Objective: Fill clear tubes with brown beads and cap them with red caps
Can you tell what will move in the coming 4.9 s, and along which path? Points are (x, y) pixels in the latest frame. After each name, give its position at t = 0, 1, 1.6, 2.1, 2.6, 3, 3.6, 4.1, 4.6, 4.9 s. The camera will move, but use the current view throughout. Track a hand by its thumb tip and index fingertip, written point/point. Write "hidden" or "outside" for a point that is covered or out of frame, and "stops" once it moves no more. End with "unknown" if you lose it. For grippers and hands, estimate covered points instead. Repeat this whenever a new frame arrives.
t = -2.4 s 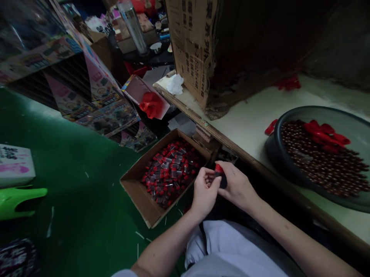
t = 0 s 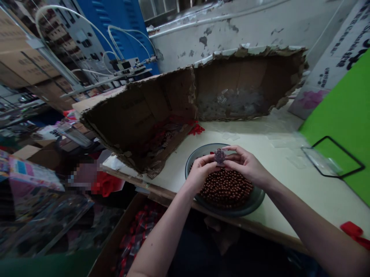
clear plastic tube: (220, 156) (207, 155) (211, 157) (216, 160) (215, 160) (214, 160) (213, 161) (221, 167) (226, 172) (233, 179)
red cap: hidden (222, 161) (230, 156) (218, 154) (219, 153) (215, 152) (214, 153) (224, 160) (232, 168) (239, 175)
left hand: (220, 164)/(223, 158) (209, 156)/(208, 152) (212, 159)/(213, 156) (218, 162)/(218, 160) (218, 161)/(219, 158) (216, 160)/(218, 154) (216, 159)/(218, 155) (222, 163)/(224, 164) (224, 159)/(223, 173) (234, 165)/(232, 178)
right hand: (224, 161)/(222, 150) (229, 164)/(227, 164) (228, 161)/(230, 159) (220, 154)/(214, 148) (221, 153)/(218, 148) (220, 157)/(213, 148) (220, 160)/(212, 151) (223, 135)/(215, 137) (221, 145)/(210, 154) (225, 151)/(211, 161)

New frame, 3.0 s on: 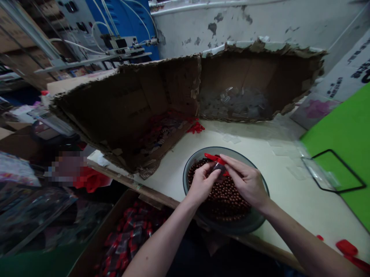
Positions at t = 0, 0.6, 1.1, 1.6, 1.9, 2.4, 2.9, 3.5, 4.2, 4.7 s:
clear plastic tube: (218, 169) (217, 170) (227, 179) (234, 188) (243, 198) (126, 213) hidden hidden hidden hidden
red cap: (221, 161) (219, 161) (231, 171) (241, 183) (251, 195) (129, 205) hidden hidden hidden hidden
clear plastic tube: hidden hidden hidden hidden hidden (302, 165) (281, 160) (251, 168) (213, 179) (225, 172)
left hand: (222, 170)/(223, 162) (222, 170)/(222, 164) (229, 176)/(229, 175) (233, 172)/(230, 187) (246, 181)/(240, 195) (126, 204)/(126, 208) (119, 218)/(115, 218) (196, 171)/(199, 163) (201, 177)/(207, 165) (228, 182)/(224, 163)
right hand: (227, 167)/(219, 156) (226, 171)/(217, 159) (231, 141)/(221, 142) (230, 155)/(215, 162) (236, 164)/(217, 172) (297, 169)/(300, 164) (279, 162)/(282, 154) (218, 186)/(216, 191) (215, 183)/(211, 175) (240, 166)/(231, 161)

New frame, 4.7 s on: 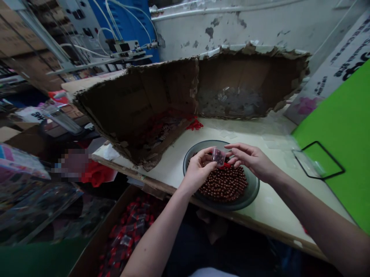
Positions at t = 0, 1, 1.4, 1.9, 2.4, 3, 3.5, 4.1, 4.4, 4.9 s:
clear plastic tube: (219, 156) (212, 164) (210, 167) (215, 160) (210, 156) (205, 160) (213, 159) (209, 159) (211, 161) (221, 176)
red cap: hidden hidden hidden hidden (221, 163) (223, 150) (224, 153) (215, 156) (214, 157) (230, 170)
left hand: (220, 162)/(218, 149) (197, 157)/(198, 149) (205, 162)/(208, 153) (216, 165)/(217, 153) (212, 166)/(211, 150) (206, 157)/(207, 157) (216, 157)/(216, 156) (214, 158)/(214, 160) (215, 158)/(214, 161) (225, 165)/(225, 174)
right hand: (230, 150)/(224, 148) (214, 179)/(212, 181) (214, 167)/(211, 163) (219, 163)/(215, 156) (225, 163)/(223, 163) (220, 157)/(218, 154) (226, 155)/(218, 147) (218, 159)/(212, 151) (218, 161)/(211, 154) (227, 138)/(207, 143)

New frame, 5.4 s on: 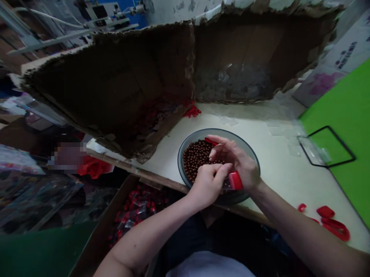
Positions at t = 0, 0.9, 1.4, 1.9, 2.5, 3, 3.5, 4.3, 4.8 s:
clear plastic tube: hidden hidden hidden hidden hidden (251, 147) (248, 144) (221, 154) (204, 160)
right hand: (231, 142)/(209, 138) (250, 115)/(242, 116) unknown

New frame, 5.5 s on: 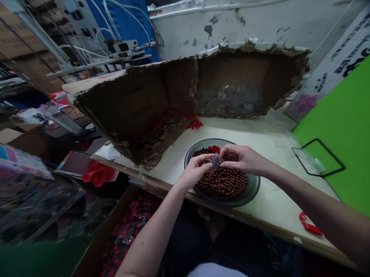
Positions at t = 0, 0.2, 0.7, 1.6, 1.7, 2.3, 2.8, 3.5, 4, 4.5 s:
clear plastic tube: (216, 162) (212, 159) (213, 154) (221, 153) (222, 152) (221, 153) (220, 152) (212, 155) (219, 162) (217, 162)
red cap: hidden hidden hidden hidden hidden hidden hidden (228, 144) (224, 151) (223, 156)
left hand: (215, 164)/(217, 155) (212, 163)/(212, 154) (215, 161)/(211, 146) (225, 159)/(221, 148) (225, 159)/(221, 148) (224, 155)/(221, 150) (222, 159)/(221, 149) (214, 157)/(211, 155) (222, 163)/(225, 158) (220, 163)/(223, 159)
right hand: (223, 164)/(221, 158) (223, 166)/(223, 164) (225, 160)/(222, 160) (225, 164)/(224, 163) (225, 164)/(224, 163) (225, 164)/(224, 163) (222, 164)/(222, 164) (225, 153)/(222, 152) (226, 158)/(225, 155) (222, 163)/(222, 160)

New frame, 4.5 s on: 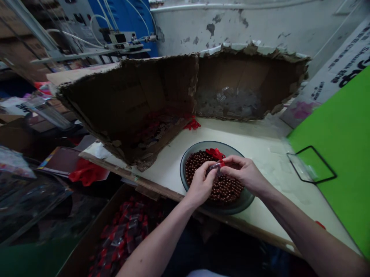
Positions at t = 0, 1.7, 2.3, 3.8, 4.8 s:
clear plastic tube: hidden (271, 189) (261, 175) (212, 165) (211, 159)
left hand: (218, 169)/(221, 165) (115, 209)/(112, 217) (177, 169)/(175, 159) (200, 167)/(203, 156) (214, 167)/(212, 155)
right hand: (220, 170)/(220, 166) (279, 187)/(277, 186) (253, 176)/(262, 172) (212, 169)/(211, 165) (214, 161)/(215, 158)

